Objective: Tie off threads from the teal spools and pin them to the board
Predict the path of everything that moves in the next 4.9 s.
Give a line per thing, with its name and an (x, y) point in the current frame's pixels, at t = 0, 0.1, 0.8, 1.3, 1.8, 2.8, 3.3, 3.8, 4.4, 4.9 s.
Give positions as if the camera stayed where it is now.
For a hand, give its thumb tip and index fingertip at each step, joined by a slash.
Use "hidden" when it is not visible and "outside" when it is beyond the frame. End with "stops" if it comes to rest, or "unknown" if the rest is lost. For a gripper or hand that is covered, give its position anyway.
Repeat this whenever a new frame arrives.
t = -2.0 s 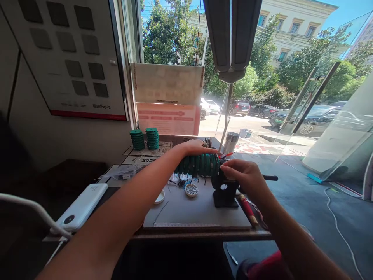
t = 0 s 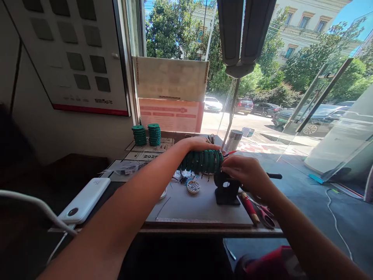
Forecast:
right hand: (222, 168)/(223, 171) (223, 166)/(223, 170) (224, 163)/(224, 170) (225, 161)/(226, 163) (225, 160)/(226, 164) (211, 178)/(212, 181) (194, 184)/(193, 184) (192, 183)/(194, 182) (217, 180)/(217, 186) (221, 160)/(220, 163)

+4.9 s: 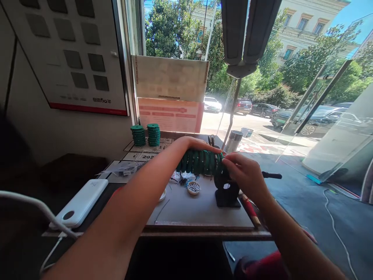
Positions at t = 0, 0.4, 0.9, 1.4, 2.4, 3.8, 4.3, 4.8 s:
row of teal thread spools: (201, 162) (200, 161) (200, 162) (202, 163) hidden (197, 165) (197, 165) (191, 166)
left hand: (221, 153)/(213, 158) (220, 153)/(213, 157) (221, 151)/(213, 162) (221, 153)/(211, 167) unknown
right hand: (223, 162)/(222, 166) (220, 165)/(220, 170) (219, 169)/(221, 174) (220, 173)/(221, 176) (219, 167)/(218, 167) (193, 185)/(193, 189) (193, 185)/(192, 188) (188, 157)/(190, 166)

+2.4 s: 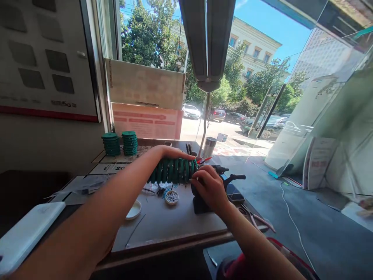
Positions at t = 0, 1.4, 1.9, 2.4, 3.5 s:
right hand: (193, 177)/(193, 178) (172, 198)/(171, 201) (172, 197)/(171, 201) (162, 170)/(165, 179) (150, 175)/(150, 177)

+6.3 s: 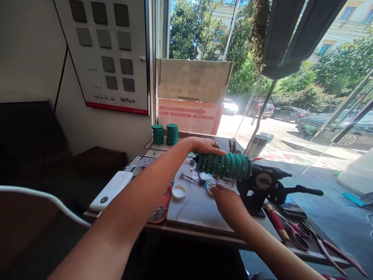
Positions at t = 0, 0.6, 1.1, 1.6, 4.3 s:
right hand: (217, 194)/(213, 197) (213, 185)/(213, 187) (213, 185)/(213, 187) (215, 185)/(215, 186) (216, 177)/(215, 180)

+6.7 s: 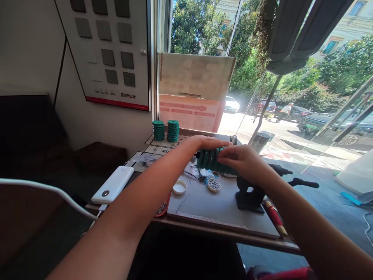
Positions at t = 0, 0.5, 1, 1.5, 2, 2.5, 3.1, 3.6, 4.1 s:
left hand: (230, 148)/(231, 154) (233, 147)/(230, 156) (237, 147)/(223, 153) (250, 152)/(227, 149) (247, 154)/(226, 153) stops
right hand: (219, 160)/(220, 164) (221, 162)/(218, 166) (230, 168)/(230, 170) (215, 184)/(215, 186) (209, 185)/(211, 181) (212, 183)/(209, 183) (214, 182)/(211, 183) (209, 180)/(211, 182) (215, 179)/(213, 183)

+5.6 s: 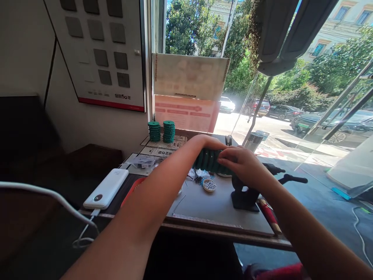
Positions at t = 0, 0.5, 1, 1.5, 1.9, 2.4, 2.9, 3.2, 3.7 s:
row of teal thread spools: hidden hidden (213, 159) (220, 161) stops
right hand: (219, 159)/(218, 163) (217, 162)/(218, 166) (219, 164)/(221, 165) (209, 185)/(211, 181) (206, 181)/(208, 176) (238, 162)/(237, 165) (233, 158)/(232, 162) (232, 159)/(231, 162) (232, 161)/(231, 166)

